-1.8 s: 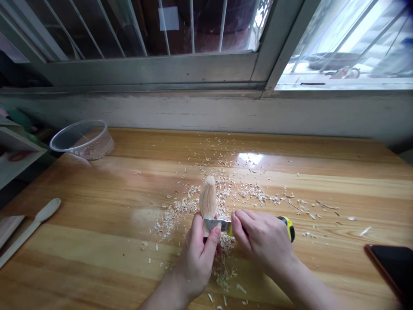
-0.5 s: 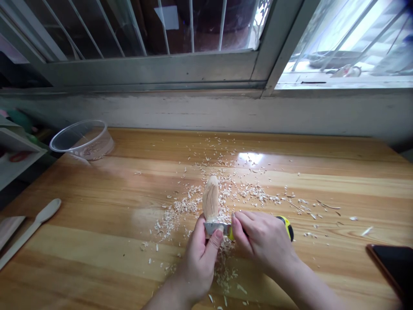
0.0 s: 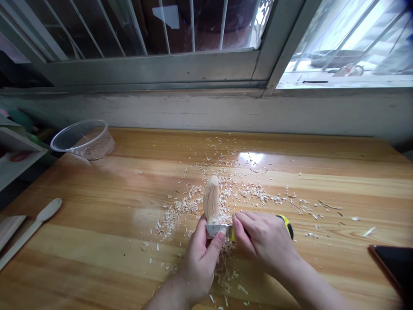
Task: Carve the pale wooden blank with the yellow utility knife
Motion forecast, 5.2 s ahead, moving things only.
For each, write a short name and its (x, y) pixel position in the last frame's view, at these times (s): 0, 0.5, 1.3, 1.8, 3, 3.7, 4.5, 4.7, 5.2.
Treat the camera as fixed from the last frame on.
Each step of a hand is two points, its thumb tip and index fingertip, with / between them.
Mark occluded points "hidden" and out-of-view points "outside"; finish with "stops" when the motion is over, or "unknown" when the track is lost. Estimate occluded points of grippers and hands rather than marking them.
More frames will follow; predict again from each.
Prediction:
pale wooden carving blank: (212, 207) (210, 206) (210, 206) (212, 208) (211, 219) (207, 225) (212, 220) stops
yellow and black utility knife: (252, 230) (252, 230) (252, 231) (261, 212) (243, 242) (246, 229) stops
left hand: (222, 230)/(223, 226) (221, 230)/(222, 227) (221, 227)/(219, 222) (209, 216)/(212, 234) (211, 217)/(216, 218) (227, 242)/(218, 214) (223, 231)/(220, 220) (223, 230)/(220, 223) (223, 227)/(218, 224)
right hand: (235, 218)/(242, 234) (234, 218)/(242, 234) (234, 217)/(240, 233) (259, 199)/(256, 216) (238, 242)/(232, 235) (224, 238)/(238, 229) (242, 233)/(238, 230) (245, 234)/(238, 229) (243, 231)/(239, 229)

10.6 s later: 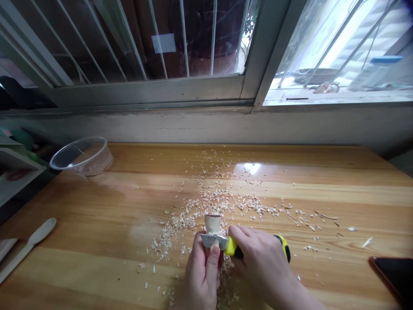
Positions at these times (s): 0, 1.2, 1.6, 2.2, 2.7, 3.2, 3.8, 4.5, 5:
pale wooden carving blank: (212, 231) hidden (210, 229) (211, 231) (202, 242) (214, 268) (204, 234) (205, 220) (206, 216)
yellow and black utility knife: (245, 247) (243, 250) (245, 250) (244, 247) (253, 225) (256, 250) (251, 268) (266, 239) (265, 235)
right hand: (242, 251)/(235, 246) (241, 254)/(234, 249) (241, 251)/(233, 246) (240, 246)/(235, 245) (249, 221)/(248, 224) (233, 246)/(226, 238) (219, 258)/(216, 238) (249, 215)/(254, 227) (250, 211)/(254, 223)

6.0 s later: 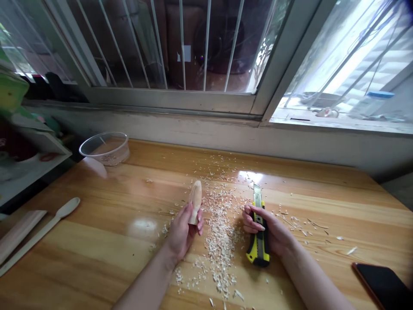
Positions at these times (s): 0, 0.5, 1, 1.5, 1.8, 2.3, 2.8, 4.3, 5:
pale wooden carving blank: (195, 202) (205, 210) stops
yellow and black utility knife: (259, 227) (252, 232) (235, 236) (237, 231) (232, 234) stops
left hand: (196, 203)/(200, 209) (217, 234)/(214, 223) (220, 236)/(217, 226) (216, 228)/(214, 221) (216, 229)/(213, 217) (214, 227)/(213, 217) (214, 227)/(213, 217) (217, 227)/(207, 213) (218, 226)/(210, 215)
right hand: (249, 208)/(250, 215) (242, 228)/(238, 228) (221, 242)/(221, 228) (226, 231)/(227, 222) (221, 237)/(223, 228) stops

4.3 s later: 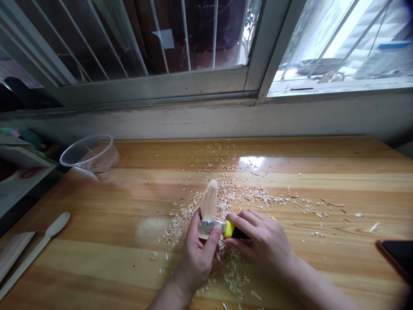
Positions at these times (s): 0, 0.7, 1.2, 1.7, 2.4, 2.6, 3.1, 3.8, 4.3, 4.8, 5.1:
pale wooden carving blank: (208, 208) (209, 207) (212, 209) (209, 215) (206, 226) (207, 226) stops
yellow and black utility knife: (239, 231) (239, 230) (252, 222) (246, 232) (245, 227) (246, 228) (244, 229) (246, 230) (247, 229) (248, 227) (247, 230)
left hand: (221, 226)/(209, 209) (222, 224)/(212, 211) (215, 223)/(213, 210) (210, 217)/(208, 221) (221, 228)/(216, 216) (223, 227)/(217, 220) (220, 228)/(220, 226) (221, 228)/(219, 223) (223, 228)/(219, 225) (222, 227)/(219, 229) (220, 228)/(219, 223)
right hand: (226, 237)/(227, 221) (226, 238)/(228, 221) (238, 224)/(237, 211) (236, 235)/(234, 218) (231, 232)/(239, 226) (229, 233)/(238, 227) (231, 241)/(241, 230) (230, 241)/(241, 231) (231, 241)/(243, 230) (231, 237)/(243, 227) (230, 241)/(243, 232)

